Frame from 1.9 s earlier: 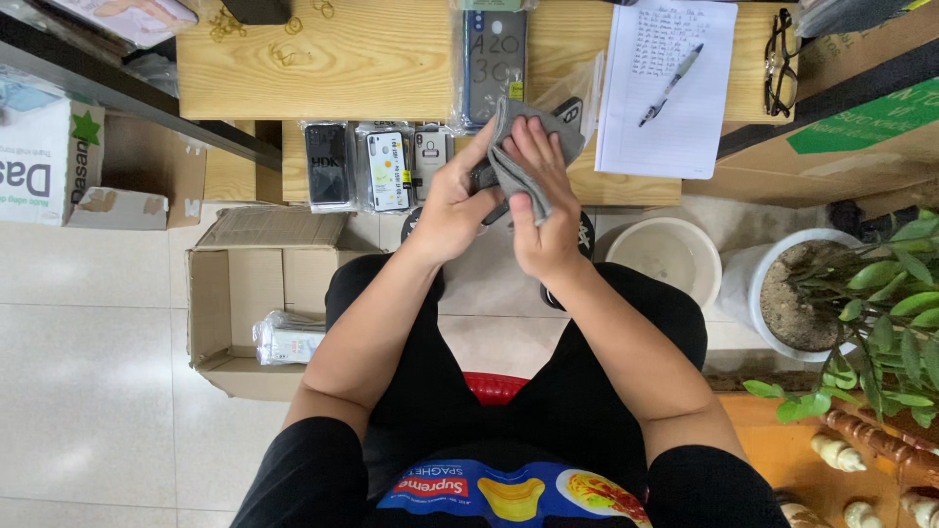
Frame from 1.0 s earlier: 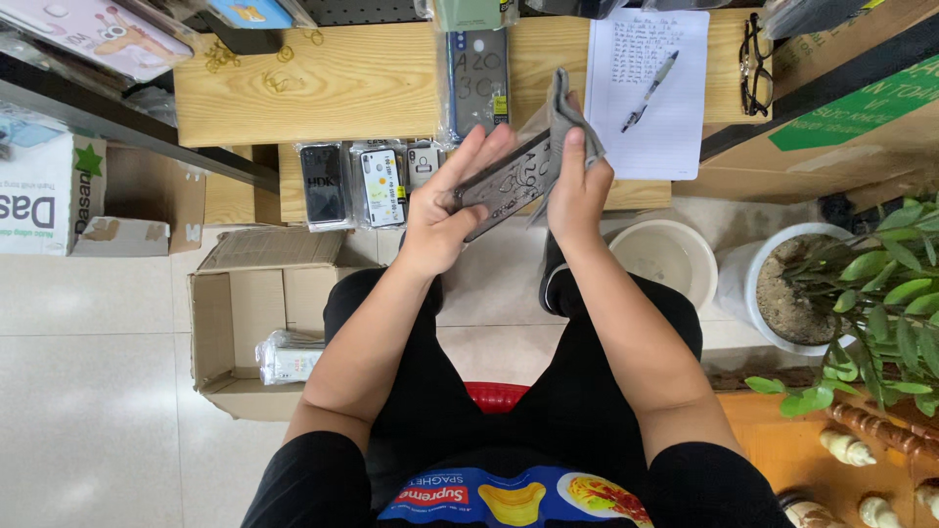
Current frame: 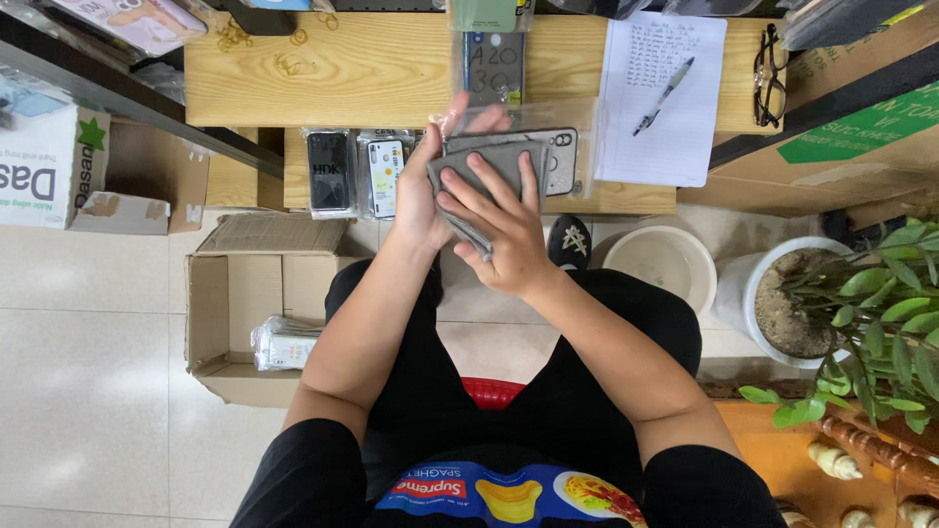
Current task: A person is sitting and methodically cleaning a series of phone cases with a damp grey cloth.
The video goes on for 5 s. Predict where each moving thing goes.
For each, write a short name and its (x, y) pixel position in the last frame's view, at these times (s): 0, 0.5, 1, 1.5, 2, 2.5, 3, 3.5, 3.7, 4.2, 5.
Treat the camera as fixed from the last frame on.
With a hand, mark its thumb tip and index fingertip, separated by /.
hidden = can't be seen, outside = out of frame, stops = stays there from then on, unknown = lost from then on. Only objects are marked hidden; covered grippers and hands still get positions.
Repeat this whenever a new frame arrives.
grey cleaning cloth: (484, 183) (483, 190) (530, 168) (508, 173) (574, 122) (505, 180) (517, 177) (547, 160) (529, 183) (543, 164) (526, 167)
glittery phone case in clear zip bag: (516, 158) (516, 152) (492, 186) (465, 234) (504, 209) (498, 165) (499, 194) (508, 224) (499, 240) (502, 220) (503, 236)
left hand: (433, 132)/(468, 103) (419, 138)/(489, 111) (407, 146)/(486, 129) (452, 174)/(491, 136) (489, 207)/(509, 124) (456, 166)/(487, 108) (442, 163)/(505, 137) (505, 232)/(524, 171) (523, 227)/(542, 188) (501, 213)/(505, 142) (504, 221)/(521, 159)
right hand: (459, 256)/(437, 202) (464, 253)/(439, 199) (494, 227)/(491, 156) (481, 224)/(469, 167) (581, 139)/(573, 105) (470, 226)/(467, 164) (471, 236)/(464, 175) (512, 212)/(496, 167) (480, 246)/(460, 200) (535, 203)/(513, 164) (521, 232)/(485, 170)

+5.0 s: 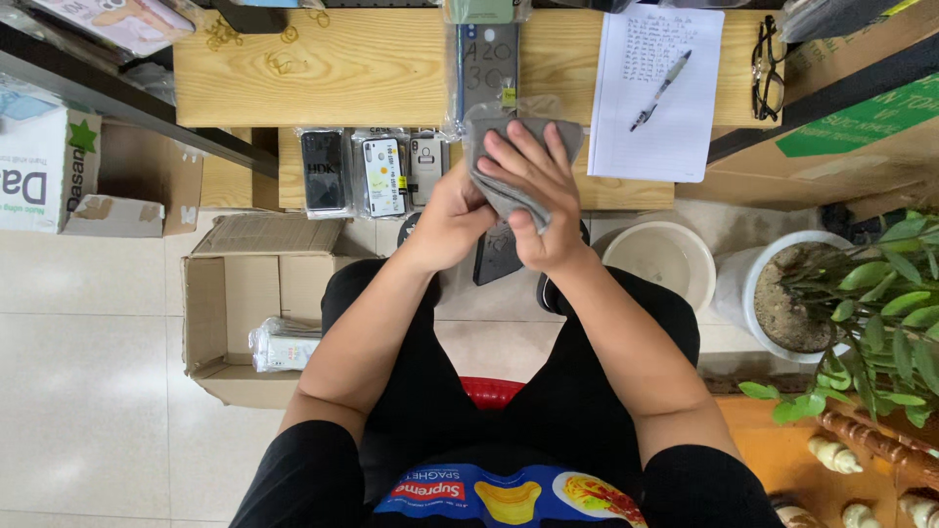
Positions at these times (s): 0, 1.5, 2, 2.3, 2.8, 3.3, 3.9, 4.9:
grey cleaning cloth: (521, 164) (531, 135) (549, 134) (519, 155) (495, 195) (512, 182) (534, 159) (509, 170)
glittery phone case in clear zip bag: (499, 235) (504, 213) (498, 203) (497, 231) (484, 224) (494, 249) (502, 230) (494, 229)
left hand: (500, 219)/(516, 156) (502, 218)/(510, 129) (491, 200)/(507, 119) (502, 218)/(509, 135) (508, 204)/(511, 133) (503, 219)/(527, 178) (500, 232)/(513, 153) (521, 208)/(504, 116)
right hand: (516, 231)/(479, 168) (532, 163)/(541, 118) (560, 163)/(549, 109) (492, 214)/(486, 155) (466, 275)/(439, 212) (489, 252)/(459, 202) (543, 197)/(517, 153) (499, 237)/(478, 168)

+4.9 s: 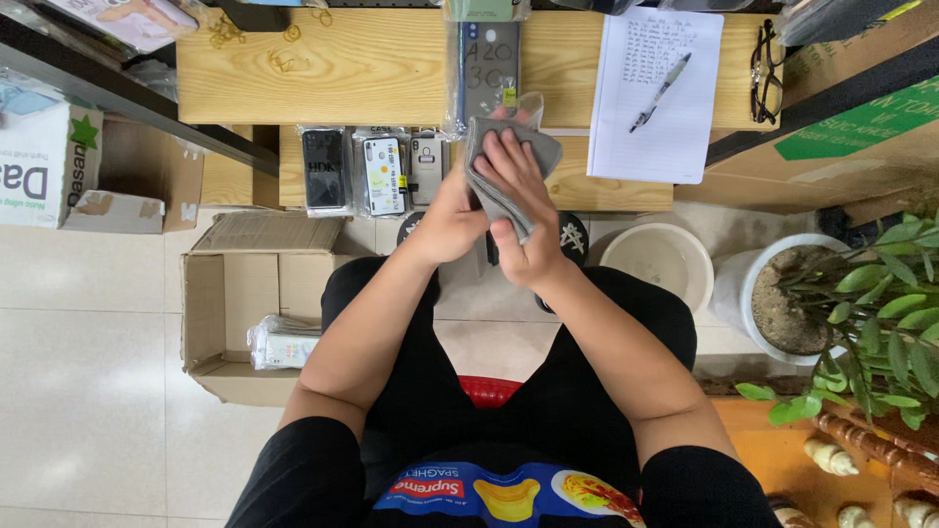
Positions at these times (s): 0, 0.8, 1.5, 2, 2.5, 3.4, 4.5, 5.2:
grey cleaning cloth: (509, 169) (510, 170) (517, 163) (544, 146) (489, 190) (565, 148) (547, 167) (509, 160)
glittery phone case in clear zip bag: (493, 227) (496, 238) (497, 239) (506, 222) (477, 236) (493, 196) (491, 222) (491, 241)
left hand: (520, 207)/(505, 115) (510, 214)/(527, 163) (489, 214)/(515, 179) (498, 207)/(510, 128) (511, 188)/(483, 109) (491, 193)/(499, 114) (481, 204)/(493, 126) (497, 198)/(515, 170)
right hand: (498, 235)/(478, 167) (471, 223)/(463, 174) (498, 212)/(475, 182) (548, 165)/(532, 132) (495, 224)/(473, 181) (613, 106)/(613, 125) (586, 156)/(582, 192) (492, 207)/(470, 163)

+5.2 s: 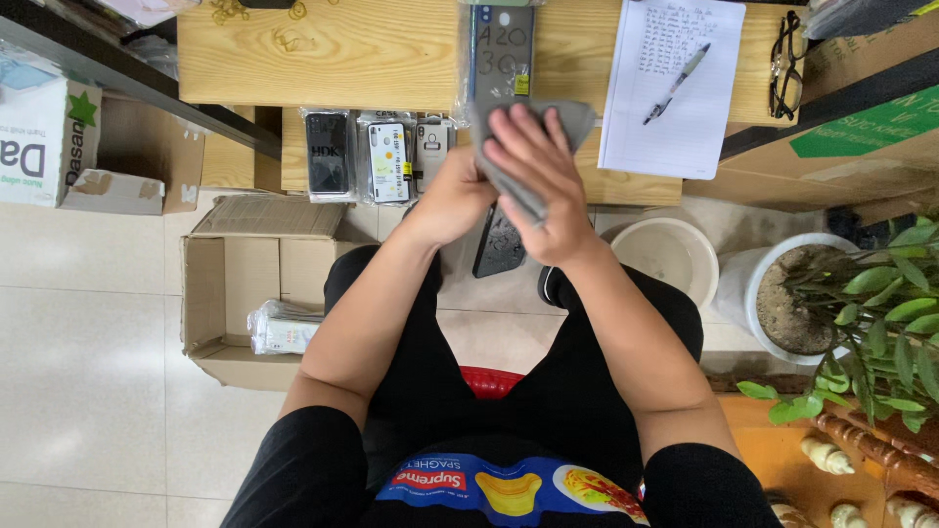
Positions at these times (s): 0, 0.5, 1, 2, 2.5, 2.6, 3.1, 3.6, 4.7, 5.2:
grey cleaning cloth: (525, 150) (527, 168) (530, 163) (571, 158) (503, 160) (509, 157) (567, 132) (505, 168) (537, 126) (470, 160)
glittery phone case in clear zip bag: (500, 232) (497, 243) (500, 222) (485, 206) (485, 217) (488, 216) (519, 205) (498, 186) (497, 191) (471, 156)
left hand: (507, 188)/(528, 160) (512, 205)/(530, 182) (514, 206)/(522, 125) (456, 157)/(488, 94) (457, 150)/(497, 102) (460, 156)/(498, 105) (489, 172)/(525, 118) (462, 146)/(505, 103) (421, 110)/(471, 70) (373, 95)/(456, 68)
right hand: (505, 197)/(484, 151) (488, 224)/(468, 184) (530, 207)/(509, 170) (594, 144)/(576, 117) (490, 199)/(493, 144) (496, 188)/(499, 138) (568, 135)/(568, 98) (480, 223)/(474, 165) (523, 194)/(518, 127) (444, 224)/(435, 176)

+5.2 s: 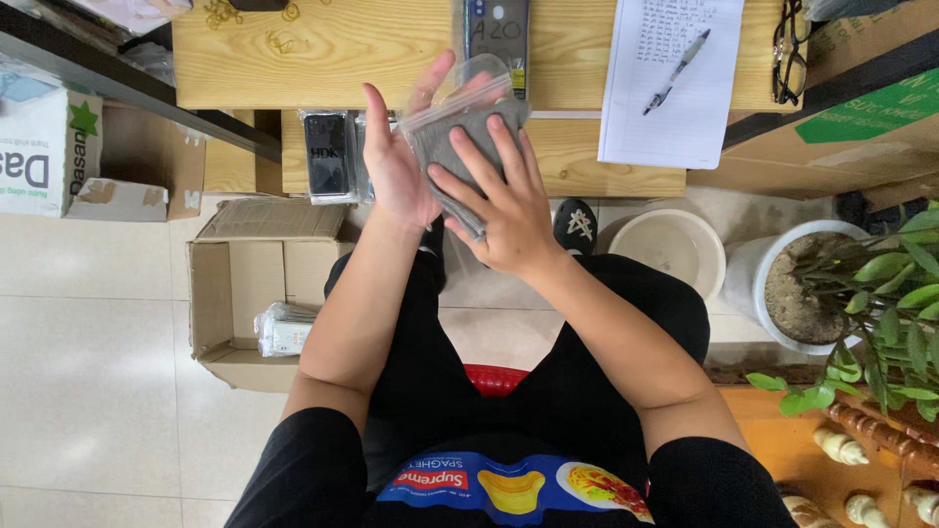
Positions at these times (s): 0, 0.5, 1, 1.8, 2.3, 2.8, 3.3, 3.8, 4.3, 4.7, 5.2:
grey cleaning cloth: (467, 158) (490, 143) (455, 183) (542, 176) (586, 122) (588, 118) (506, 178) (525, 165) (475, 184) (557, 123) (566, 148)
glittery phone case in clear zip bag: (467, 154) (483, 132) (435, 113) (470, 86) (487, 85) (488, 91) (436, 69) (444, 93) (475, 118) (527, 193) (500, 147)
left hand: (366, 96)/(449, 66) (430, 108)/(486, 74) (389, 88)/(389, 39) (442, 106)/(437, 89) (477, 135)/(462, 121) (487, 141)/(465, 139) (437, 118)/(418, 115) (467, 131)/(456, 88) (422, 127)/(511, 113) (518, 191)/(551, 164) (477, 166)/(500, 113)
right hand: (443, 223)/(432, 175) (454, 212)/(447, 160) (437, 247)/(422, 217) (574, 129)/(555, 119) (615, 126)/(602, 108) (608, 129)/(605, 100) (531, 155)/(523, 153) (510, 182)/(519, 160) (448, 263)/(426, 201) (528, 180)/(528, 110) (569, 192)/(558, 116)

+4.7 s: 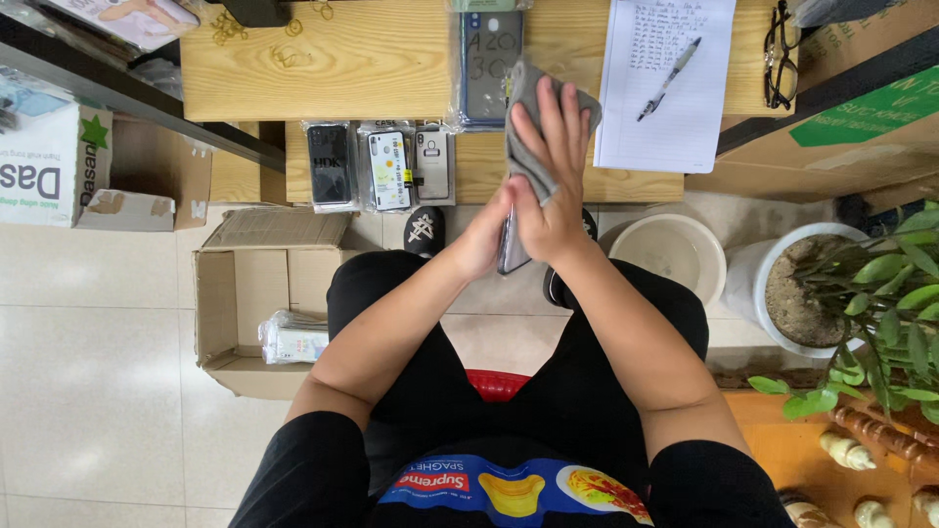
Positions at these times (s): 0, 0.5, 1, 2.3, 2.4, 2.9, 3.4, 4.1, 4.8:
grey cleaning cloth: (546, 129) (555, 153) (481, 181) (537, 135) (547, 134) (557, 132) (486, 186) (450, 215) (484, 182)
glittery phone case in clear zip bag: (521, 198) (493, 153) (485, 127) (513, 201) (515, 202) (516, 207) (490, 134) (405, 111) (467, 107)
left hand: (511, 195)/(543, 170) (471, 172)/(493, 120) (429, 130)/(476, 121) (502, 206)/(510, 135) (508, 218)/(525, 131) (507, 209)/(528, 129) (417, 128)/(456, 85) (378, 108)/(377, 70) (410, 118)/(453, 96)
right hand: (519, 184)/(518, 117) (558, 195)/(546, 121) (456, 236)/(450, 170) (516, 187)/(509, 116) (524, 180)/(519, 113) (519, 187)/(519, 116) (461, 243)/(439, 188) (458, 257)/(424, 240) (446, 254)/(433, 186)

